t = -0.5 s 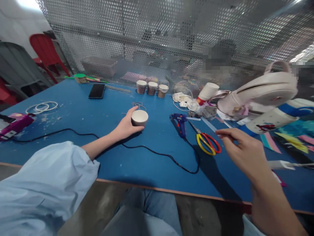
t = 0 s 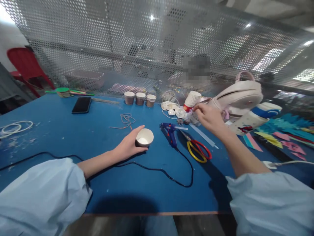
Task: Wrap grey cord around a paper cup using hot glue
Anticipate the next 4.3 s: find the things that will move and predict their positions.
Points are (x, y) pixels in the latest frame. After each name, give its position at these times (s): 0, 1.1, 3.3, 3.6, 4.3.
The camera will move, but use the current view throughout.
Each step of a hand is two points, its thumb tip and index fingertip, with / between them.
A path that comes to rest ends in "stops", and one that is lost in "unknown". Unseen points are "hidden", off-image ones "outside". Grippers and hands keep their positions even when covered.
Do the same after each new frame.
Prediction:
grey-wrapped paper cup: (144, 139) (143, 133) stops
sheer white ribbon strip: (190, 116) (187, 113) (121, 111) (129, 106) hidden
sheer white ribbon piece: hidden hidden (186, 118) (185, 117) (186, 97)
left hand: (146, 148)/(144, 126) (143, 140)/(140, 123) (129, 103)/(126, 107) (135, 100)/(133, 105) unknown
right hand: (198, 111)/(193, 112) (176, 103)/(176, 102) (189, 116)/(190, 113) (188, 118)/(190, 115) (185, 96)/(184, 98)

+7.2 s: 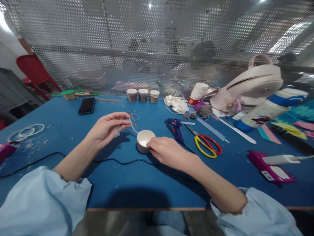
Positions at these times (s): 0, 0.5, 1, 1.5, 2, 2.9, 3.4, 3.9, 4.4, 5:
grey-wrapped paper cup: (145, 141) (145, 141) (145, 141) (145, 141) (145, 141) (145, 147) (145, 147) (146, 148) (150, 150) (148, 154)
sheer white ribbon strip: (123, 127) (132, 145) (143, 130) (141, 129) (142, 130) (140, 137) (142, 137) (138, 142) (140, 148) (151, 156)
left hand: (125, 122)/(127, 116) (138, 149)/(143, 146) (135, 130)/(136, 124) (132, 133)/(134, 127) (144, 130)/(143, 124) (139, 139)/(141, 132) (140, 139)/(147, 140) (140, 139)/(145, 140) (145, 147)/(147, 145) (155, 182)/(161, 172)
right hand: (152, 150)/(150, 150) (143, 148)/(140, 122) (153, 141)/(153, 136) (151, 131)/(149, 133) (151, 132)/(149, 134) (152, 137)/(152, 135) (152, 137)/(150, 138) (151, 138)/(148, 140) (154, 140)/(153, 143) (159, 148)/(154, 147)

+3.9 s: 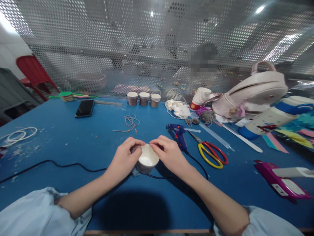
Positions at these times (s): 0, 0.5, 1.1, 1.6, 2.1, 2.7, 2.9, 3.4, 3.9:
grey-wrapped paper cup: (148, 159) (153, 163) (152, 167) (151, 168) (149, 159) (148, 161) (149, 162) (153, 154) (150, 152)
sheer white ribbon strip: (137, 149) (140, 157) (152, 166) (151, 167) (140, 156) (140, 173) (141, 174) (147, 142) (143, 156)
left hand: (140, 147)/(146, 147) (145, 156)/(148, 154) (157, 198)/(163, 186) (156, 203)/(164, 194) (141, 159)/(144, 142) (144, 156)/(146, 140) (145, 154)/(148, 143) (144, 147)/(146, 137) (149, 156)/(156, 140)
right hand: (152, 145)/(148, 147) (155, 148)/(154, 151) (161, 157)/(155, 156) (160, 157)/(155, 156) (157, 150)/(154, 146) (158, 145)/(155, 141) (159, 145)/(155, 144) (161, 146)/(156, 145) (160, 159)/(151, 157)

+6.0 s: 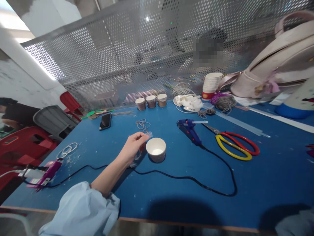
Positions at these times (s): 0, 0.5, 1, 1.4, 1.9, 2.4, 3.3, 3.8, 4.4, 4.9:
grey-wrapped paper cup: (156, 149) (156, 149) (156, 149) (161, 154) (163, 157) (163, 157) (163, 157) (163, 157) (163, 156) (161, 153)
blue hot glue gun: (189, 130) (189, 130) (189, 130) (189, 130) (189, 130) (189, 130) (190, 128) (194, 121) (186, 152) (179, 161)
sheer white ribbon strip: (141, 149) (142, 151) (143, 157) (144, 163) (146, 161) (157, 142) (145, 151) (139, 158) (152, 155) (149, 155)
left hand: (150, 135)/(148, 139) (151, 138)/(150, 141) (151, 141)/(151, 144) (153, 144)/(152, 150) (154, 143)/(152, 149) (158, 142)/(155, 149) (151, 138)/(146, 140) (146, 140)/(148, 139) (166, 167)/(162, 147) (165, 163)/(158, 146)

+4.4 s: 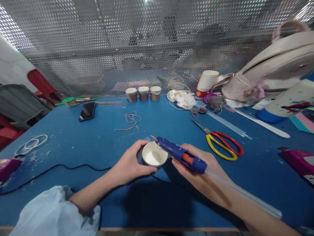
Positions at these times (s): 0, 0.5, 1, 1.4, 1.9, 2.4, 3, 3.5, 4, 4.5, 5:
grey-wrapped paper cup: (154, 155) (151, 152) (152, 154) (152, 154) (151, 154) (151, 154) (151, 154) (152, 150) (149, 150) stops
blue hot glue gun: (181, 154) (172, 163) (170, 164) (170, 165) (171, 163) (171, 163) (171, 164) (189, 134) (176, 134) (180, 129) (180, 129)
sheer white ribbon strip: (141, 154) (138, 154) (138, 155) (138, 156) (138, 156) (138, 156) (139, 156) (139, 150) (133, 162) (133, 162) (128, 162)
left hand: (156, 167)/(153, 145) (155, 163)/(148, 144) (157, 164)/(149, 145) (157, 165)/(149, 146) (157, 164)/(149, 146) (156, 164)/(149, 147) (155, 164)/(148, 148) (154, 159)/(146, 143) (137, 142)/(138, 138) (136, 139)/(134, 135) (132, 134)/(128, 128)
right hand: (175, 159)/(175, 159) (171, 167)/(168, 166) (173, 169)/(168, 166) (174, 170)/(168, 166) (175, 168)/(171, 166) (175, 169)/(170, 165) (175, 168)/(172, 166) (178, 139)/(179, 142) (177, 136)/(176, 133) (200, 157)/(200, 156) (148, 143)/(147, 135)

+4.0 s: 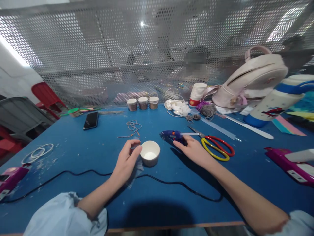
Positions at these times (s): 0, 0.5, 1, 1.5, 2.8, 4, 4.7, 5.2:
sheer white ribbon strip: (137, 165) (136, 166) (132, 165) (135, 164) (135, 162) (134, 169) (134, 173) (134, 174)
left hand: (140, 146)/(140, 143) (138, 144)/(136, 141) (135, 139)/(131, 134) (146, 139)/(146, 135) (145, 141)/(145, 137) (144, 143)/(146, 138) (145, 144)/(146, 145) (146, 144)/(145, 144)
right hand: (175, 140)/(174, 138) (195, 157)/(195, 156) (150, 147)/(148, 140) (147, 138)/(146, 141) (150, 139)/(150, 142) (150, 140)/(151, 143) stops

